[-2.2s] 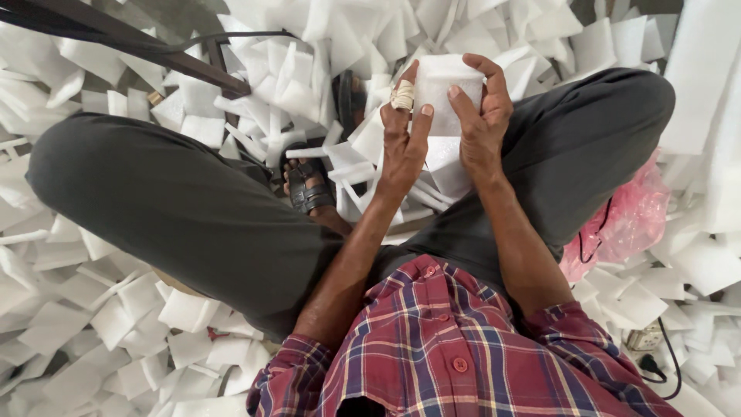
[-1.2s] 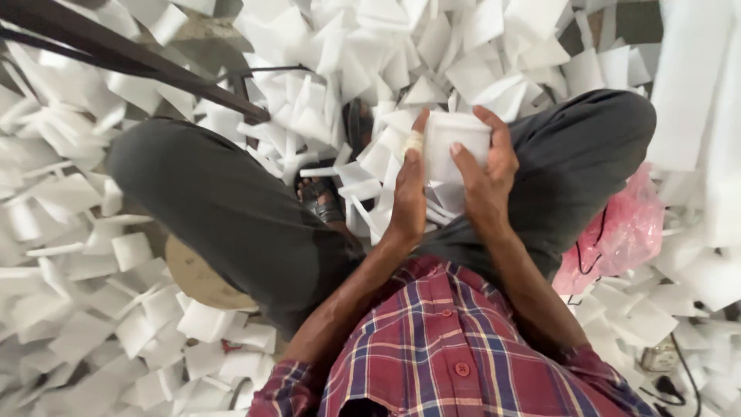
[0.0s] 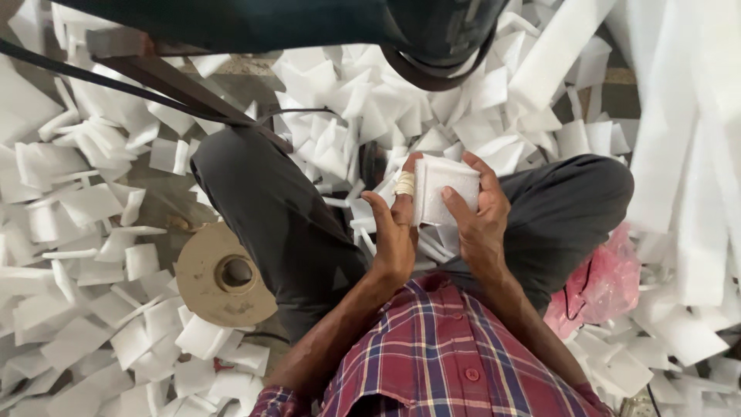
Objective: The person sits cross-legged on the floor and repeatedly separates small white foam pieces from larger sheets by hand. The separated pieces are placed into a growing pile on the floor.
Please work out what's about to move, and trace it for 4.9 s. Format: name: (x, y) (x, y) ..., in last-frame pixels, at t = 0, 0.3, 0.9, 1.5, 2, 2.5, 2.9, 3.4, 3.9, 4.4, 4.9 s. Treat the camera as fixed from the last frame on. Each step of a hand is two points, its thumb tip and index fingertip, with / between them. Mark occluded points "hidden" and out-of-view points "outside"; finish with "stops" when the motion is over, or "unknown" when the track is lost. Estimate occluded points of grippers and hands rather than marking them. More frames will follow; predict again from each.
white foam block: (449, 192) (454, 145) (445, 159) (451, 194) (481, 205) (482, 196) (479, 212) (481, 210) (472, 210) (471, 183) (464, 104)
thin white foam square: (419, 191) (423, 146) hidden hidden (450, 201) (442, 190) (435, 193) (442, 201) (440, 203) (441, 184) hidden
left hand: (365, 191)/(416, 159) (357, 152)/(419, 118) (400, 161)/(408, 126) (426, 200)/(422, 164) (418, 218)/(440, 161) (410, 193)/(430, 165) (441, 217)/(433, 176) (452, 223)/(435, 178) (443, 224)/(428, 179) (414, 192)/(428, 150) (382, 80)/(419, 69)
right hand: (447, 190)/(463, 156) (452, 144)/(468, 107) (436, 155)/(451, 123) (441, 194)/(456, 167) (492, 204)/(492, 169) (477, 237)/(499, 194) (479, 243)/(492, 194) (476, 216)/(504, 174) (471, 206)/(486, 175) (471, 178)/(479, 144) (478, 67)/(488, 33)

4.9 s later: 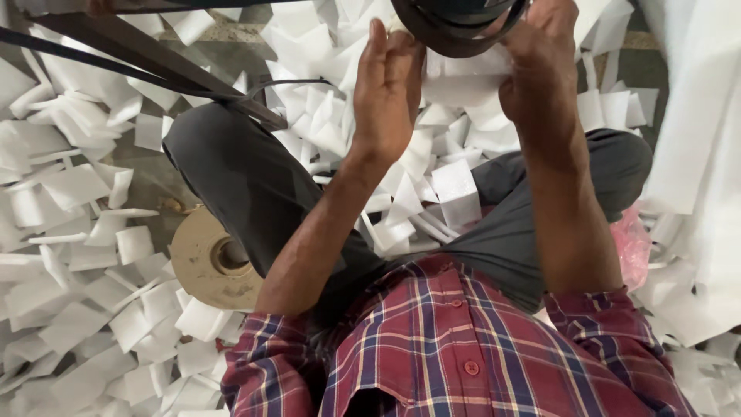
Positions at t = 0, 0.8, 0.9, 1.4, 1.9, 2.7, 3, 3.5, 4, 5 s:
white foam block: (465, 70) (452, 189) (454, 205) (465, 244) (465, 233) (462, 140) (466, 96) (494, 179) (490, 198) (466, 195)
left hand: (374, 42)/(416, 29) (446, 204)/(427, 157) (443, 217)/(431, 174) (455, 244)/(453, 202) (451, 234)/(448, 193) (441, 168)/(429, 121) (443, 123)/(429, 76) (474, 210)/(472, 172) (473, 228)/(470, 190) (440, 210)/(436, 171)
right hand: (482, 25)/outside (457, 181)/(465, 155) (473, 183)/(481, 156) (624, 397)/(597, 342) (503, 228)/(514, 197) (491, 141)/(497, 98) (501, 85)/(513, 30) (511, 179)/(518, 148) (503, 196)/(508, 168) (520, 201)/(537, 164)

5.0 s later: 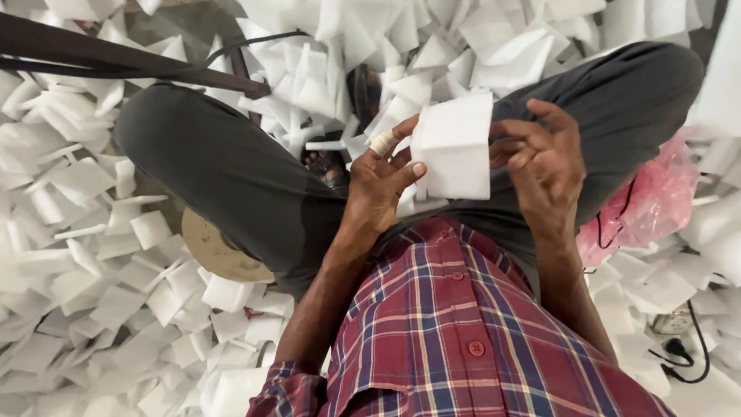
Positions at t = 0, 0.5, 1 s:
white foam block: (453, 147) (460, 141) (443, 175)
left hand: (425, 169)/(417, 124) (432, 193)/(420, 139) (411, 154)/(406, 145)
right hand: (511, 148)/(530, 99) (485, 144)/(484, 122) (465, 166)/(476, 143)

